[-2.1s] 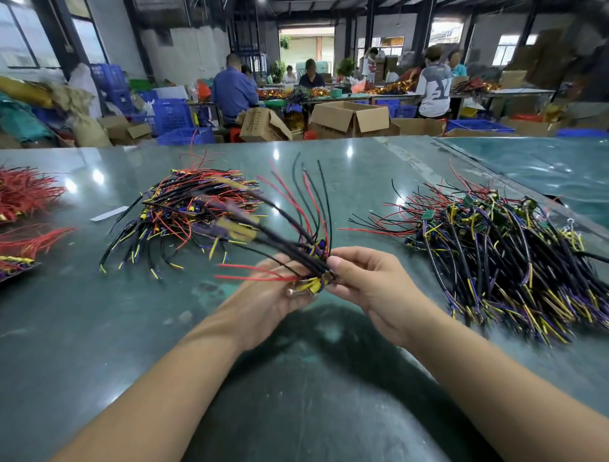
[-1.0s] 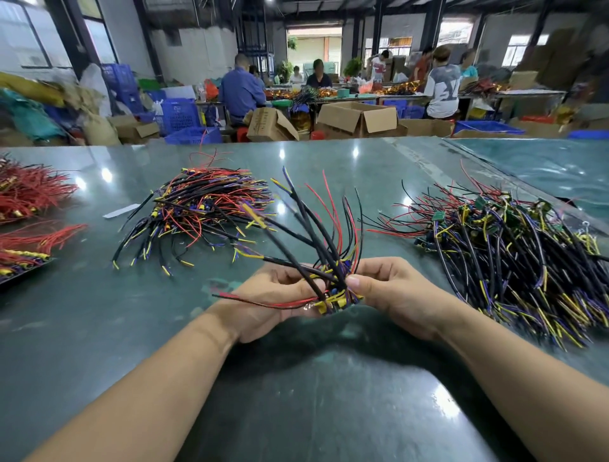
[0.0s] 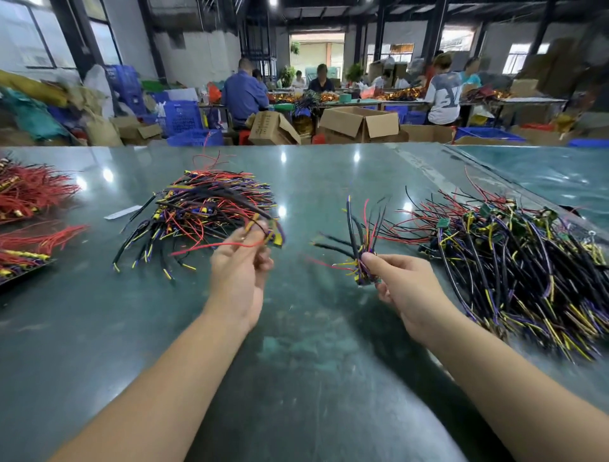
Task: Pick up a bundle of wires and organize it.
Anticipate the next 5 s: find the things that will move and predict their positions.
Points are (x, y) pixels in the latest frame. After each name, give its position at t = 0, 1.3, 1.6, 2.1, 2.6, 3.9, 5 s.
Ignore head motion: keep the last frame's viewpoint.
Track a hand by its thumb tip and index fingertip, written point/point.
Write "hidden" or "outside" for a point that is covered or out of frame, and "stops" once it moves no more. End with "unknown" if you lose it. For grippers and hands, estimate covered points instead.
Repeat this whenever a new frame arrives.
bundle of wired circuit boards: (363, 257) (327, 246) stops
small circuit module with wires: (274, 231) (332, 270) (337, 265) (334, 274) (359, 254) (332, 270) (365, 262)
small circuit module with wires: (266, 229) (315, 270) (320, 264) (320, 275) (258, 265) (231, 285) (231, 285)
left hand: (267, 228)/(263, 227) (296, 240)/(317, 247) (302, 242)/(318, 244) (319, 268)/(330, 267) (246, 230)/(265, 259) (314, 249)/(303, 296) (252, 204)/(262, 261)
right hand: (361, 253)/(356, 265) (354, 246)/(361, 262) (355, 249)/(347, 264) (342, 270)/(336, 270) (363, 251)/(361, 249) (342, 269)/(329, 263) (374, 260)/(362, 256)

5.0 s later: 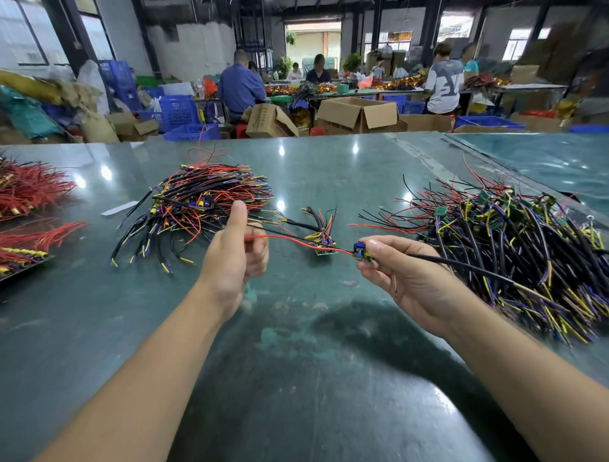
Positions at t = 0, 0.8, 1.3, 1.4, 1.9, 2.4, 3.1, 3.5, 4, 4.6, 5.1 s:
small circuit module with wires: (362, 251) (340, 263) (349, 258) (352, 260) (352, 262) (337, 263) (310, 247) (314, 255) (299, 252) (310, 260) (298, 257)
left hand: (248, 195)/(259, 251) (310, 245)/(314, 275) (303, 247)/(303, 287) (297, 245)/(299, 280) (279, 247)/(289, 271) (322, 248)/(337, 256) (308, 239)/(318, 231) (345, 289)/(328, 254) (322, 258)/(325, 249) (344, 278)/(339, 255) (322, 267)/(327, 257)
right hand: (371, 248)/(359, 245) (342, 258)/(339, 259) (353, 254)/(347, 256) (357, 257)/(349, 257) (355, 258)/(349, 260) (341, 259)/(335, 255) (353, 252)/(354, 253) (360, 247)/(360, 251) (348, 256)/(349, 257) (354, 252)/(356, 254) (349, 261)/(352, 263)

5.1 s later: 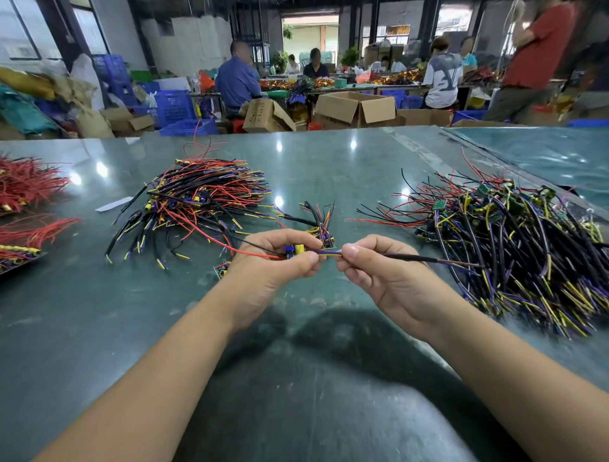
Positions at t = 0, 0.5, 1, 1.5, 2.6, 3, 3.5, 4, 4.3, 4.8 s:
small circuit module with wires: (295, 251) (299, 254) (302, 255) (304, 249) (273, 244) (280, 244) (310, 231) (327, 218) (336, 221) (313, 253)
left hand: (320, 261)/(325, 250) (320, 263)/(331, 251) (326, 265)/(334, 251) (332, 259)/(334, 243) (293, 248)/(298, 236) (299, 249)/(305, 237) (259, 207)/(300, 227) (215, 199)/(256, 219) (228, 201)/(268, 222) (221, 195)/(256, 216)
right hand: (348, 255)/(350, 256) (342, 259)/(346, 256) (335, 261)/(346, 264) (343, 258)/(353, 258) (384, 221)/(375, 264) (410, 212)/(400, 244) (403, 204)/(370, 223) (424, 204)/(397, 219) (422, 207)/(399, 220) (332, 282)/(316, 262)

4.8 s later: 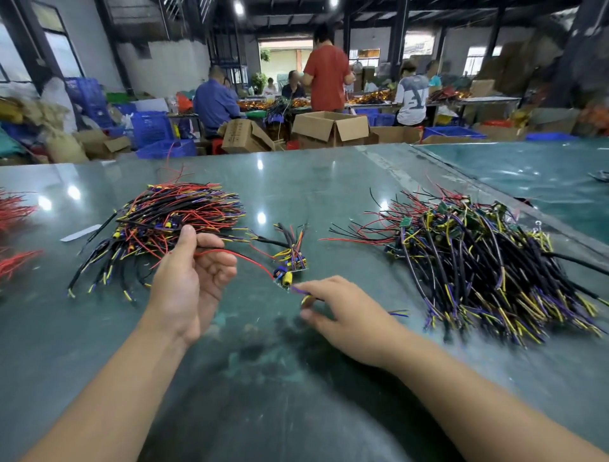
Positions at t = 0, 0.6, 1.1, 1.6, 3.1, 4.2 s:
bundle of wired circuit boards: (292, 254) (292, 254) (292, 254) (304, 266) (294, 267) (287, 260)
small circuit module with wires: (284, 277) (512, 165) hidden hidden hidden hidden
left hand: (189, 224)/(224, 244) (198, 229)/(240, 235) (210, 228)/(237, 243) (253, 251)/(274, 271) (294, 291)/(293, 275) (284, 286)/(284, 283)
right hand: (304, 305)/(289, 286) (512, 210)/(512, 213) (307, 267)/(310, 240) (304, 277)/(315, 274) (313, 259)/(307, 259) (286, 272)/(281, 278)

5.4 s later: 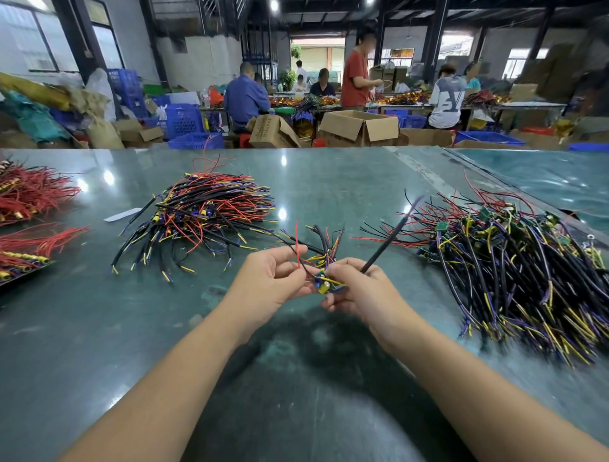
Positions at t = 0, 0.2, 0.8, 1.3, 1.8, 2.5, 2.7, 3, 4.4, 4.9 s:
small circuit module with wires: (325, 283) (314, 284) (311, 286) (317, 286) (310, 293) (311, 320) (322, 316) (336, 274) (320, 267) (310, 264)
left hand: (302, 270)/(314, 249) (289, 274)/(307, 264) (248, 224)/(261, 240) (313, 263)/(321, 264) (289, 249)/(298, 254) (255, 233)/(270, 231) (255, 238)/(269, 235) (287, 235)/(304, 249) (311, 261)/(305, 255) (304, 255)/(314, 254)
right hand: (323, 271)/(324, 278) (306, 280)/(313, 283) (309, 276)/(308, 283) (319, 276)/(309, 285) (308, 285)/(304, 291) (309, 314)/(305, 317) (322, 308)/(316, 314) (340, 270)/(333, 274) (327, 263)/(333, 266) (332, 263)/(335, 258)

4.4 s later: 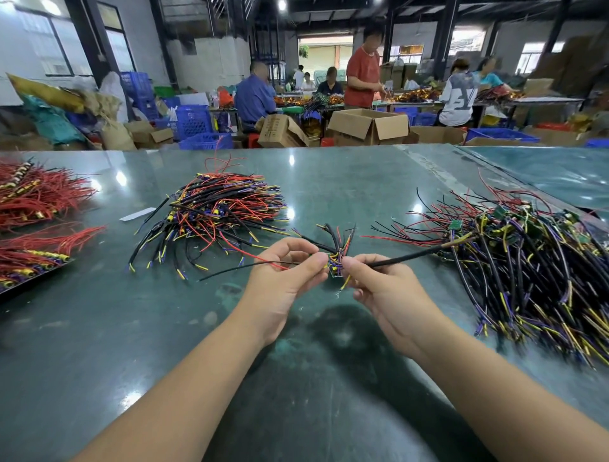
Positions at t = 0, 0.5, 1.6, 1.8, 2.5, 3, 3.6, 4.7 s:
small circuit module with wires: (333, 265) (323, 262) (312, 263) (301, 258) (313, 264) (303, 257) (304, 260) hidden
left hand: (324, 259)/(318, 253) (317, 253)/(327, 252) (329, 270)/(327, 256) (316, 266)/(315, 251) (326, 276)/(331, 259) (314, 266)/(316, 249) (314, 270)/(316, 246) (293, 252)/(304, 250)
right hand: (340, 261)/(346, 265) (345, 261)/(349, 256) (349, 251)/(347, 256) (396, 230)/(374, 238) (423, 244)/(429, 247) (428, 220)/(408, 231) (338, 285)/(326, 270) (346, 282)/(338, 249)

